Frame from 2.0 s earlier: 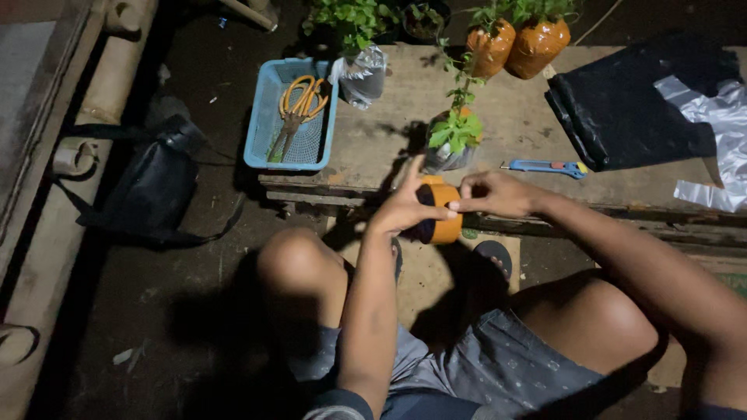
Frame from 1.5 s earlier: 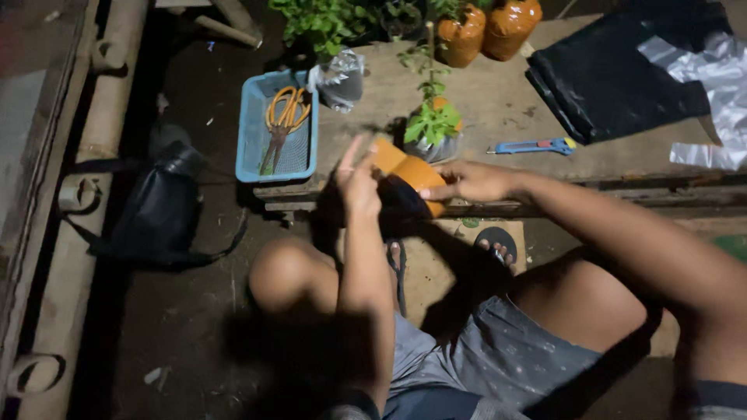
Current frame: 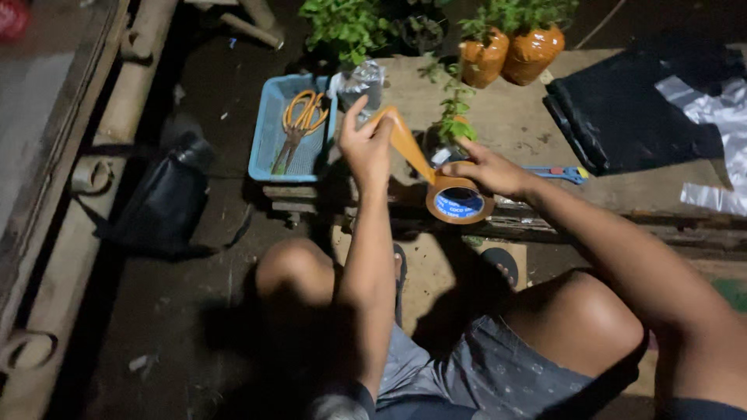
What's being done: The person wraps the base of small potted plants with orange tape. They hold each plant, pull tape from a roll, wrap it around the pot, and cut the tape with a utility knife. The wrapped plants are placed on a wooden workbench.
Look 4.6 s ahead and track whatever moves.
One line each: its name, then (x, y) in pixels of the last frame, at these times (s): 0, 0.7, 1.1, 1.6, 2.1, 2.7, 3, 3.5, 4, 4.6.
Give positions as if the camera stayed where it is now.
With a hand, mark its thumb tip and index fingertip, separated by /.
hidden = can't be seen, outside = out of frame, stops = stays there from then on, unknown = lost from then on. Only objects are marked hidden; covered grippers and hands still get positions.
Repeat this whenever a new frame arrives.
roll of orange tape: (459, 198) (476, 186) (483, 178) (478, 179) (477, 181) (467, 183) (470, 202) (470, 200) (475, 207) (484, 201)
left hand: (391, 119)/(368, 99) (423, 107)/(401, 93) (438, 101)/(419, 91) (434, 110)/(410, 104) (428, 116)/(409, 104) (420, 138)/(412, 119) (451, 164)/(434, 131) (463, 164)/(439, 131) (471, 161)/(450, 134) (496, 208)/(469, 176)
right hand: (449, 171)/(445, 149) (468, 161)/(465, 153) (471, 156)/(475, 129) (486, 164)/(492, 142) (478, 190)/(500, 164) (465, 178)/(482, 157) (463, 183)/(488, 157) (459, 184)/(470, 139) (476, 182)/(494, 195) (507, 164)/(510, 160)

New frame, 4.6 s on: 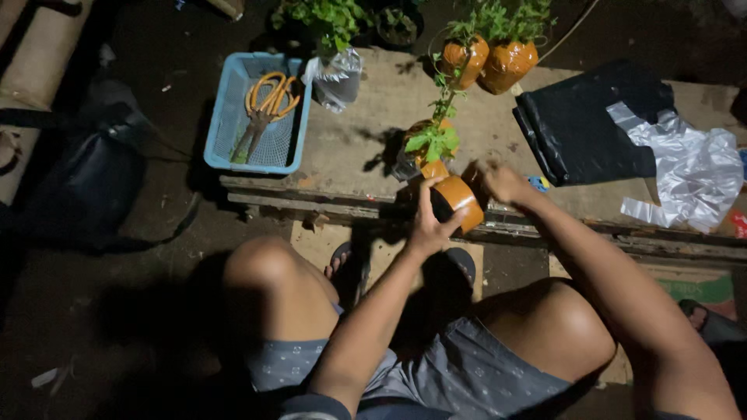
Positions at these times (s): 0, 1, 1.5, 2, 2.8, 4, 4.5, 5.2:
roll of orange tape: (455, 204) (453, 209) (457, 209) (458, 211) (417, 270) (284, 226) (368, 188) (335, 222)
blue utility knife: (536, 183) (529, 165) (519, 163) (502, 158) stops
left hand: (467, 211)/(441, 178) (465, 217)/(430, 166) (467, 220)/(433, 169) (464, 218)/(457, 184) (427, 280)/(441, 242) (329, 239)/(331, 159) (381, 185)/(377, 160) (346, 224)/(353, 202)
right hand: (475, 169)/(476, 165) (482, 179)/(495, 183) (474, 175)/(463, 178) (447, 173)/(470, 110) (448, 173)/(448, 127) (312, 202)/(298, 231) (407, 166)/(399, 169) (429, 174)/(458, 112)

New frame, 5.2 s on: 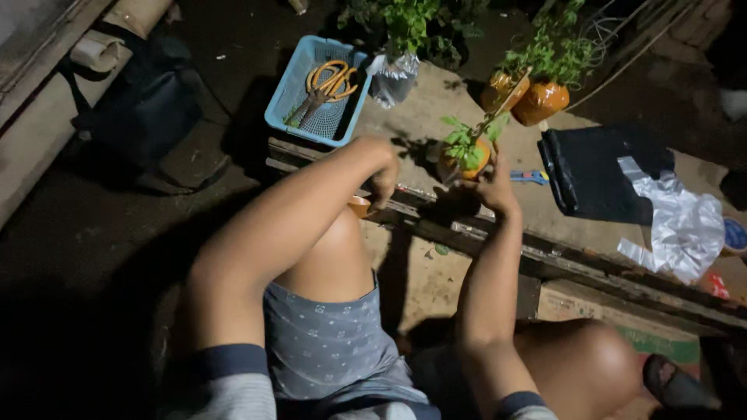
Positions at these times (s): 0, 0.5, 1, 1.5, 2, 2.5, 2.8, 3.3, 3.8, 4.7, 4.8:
roll of orange tape: (361, 205) (360, 203) (361, 221) (378, 223) (364, 238) (366, 223) (393, 213) (419, 199) (413, 193) (426, 227) (431, 223)
left hand: (372, 208)/(379, 192) (372, 213)/(391, 182) (368, 230)/(413, 188) (387, 233)/(409, 212) (362, 266)/(396, 241) (380, 239)/(408, 196) (402, 227)/(425, 171) (431, 202)/(418, 148) (425, 200)/(417, 140) (440, 220)/(445, 184) (441, 217)/(448, 177)
right hand: (454, 181)/(491, 132) (471, 155)/(489, 134) (451, 157)/(472, 134) (464, 160)/(480, 140) (471, 156)/(470, 148) (457, 165)/(469, 142) (529, 163)/(524, 161) (449, 218)/(444, 204) (457, 187)/(461, 169) (454, 187)/(462, 155) (454, 184)/(465, 153)

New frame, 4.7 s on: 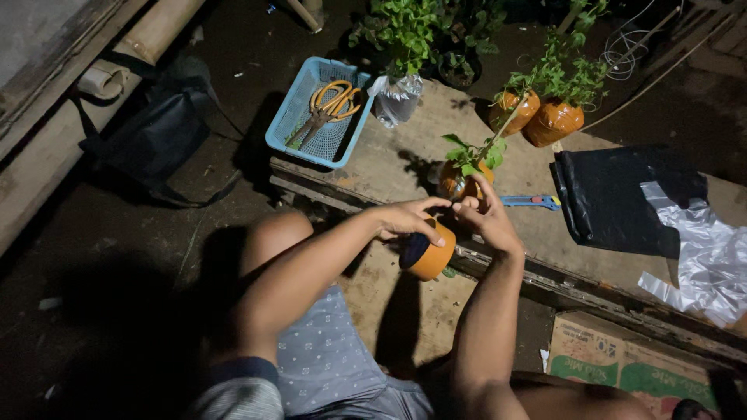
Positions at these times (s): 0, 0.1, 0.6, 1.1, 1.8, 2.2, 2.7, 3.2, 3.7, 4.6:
roll of orange tape: (427, 250) (432, 247) (409, 220) (424, 241) (450, 246) (449, 241) (456, 236) (472, 215) (481, 222) (491, 216)
left hand: (440, 245)/(450, 205) (442, 241)/(453, 198) (419, 223)/(421, 165) (396, 158)/(385, 141) (424, 161)/(402, 143) (404, 163)/(390, 148) (391, 148)/(401, 138) (408, 147)/(409, 125) (420, 159)/(410, 147) (435, 154)/(424, 145)
right hand: (457, 209)/(468, 176) (457, 206)/(471, 174) (486, 235)/(480, 216) (419, 218)/(420, 230) (457, 219)/(448, 228) (460, 212)/(453, 225) (473, 203)/(460, 204) (500, 182)/(483, 188) (494, 190)/(487, 206) (498, 190)/(495, 201)

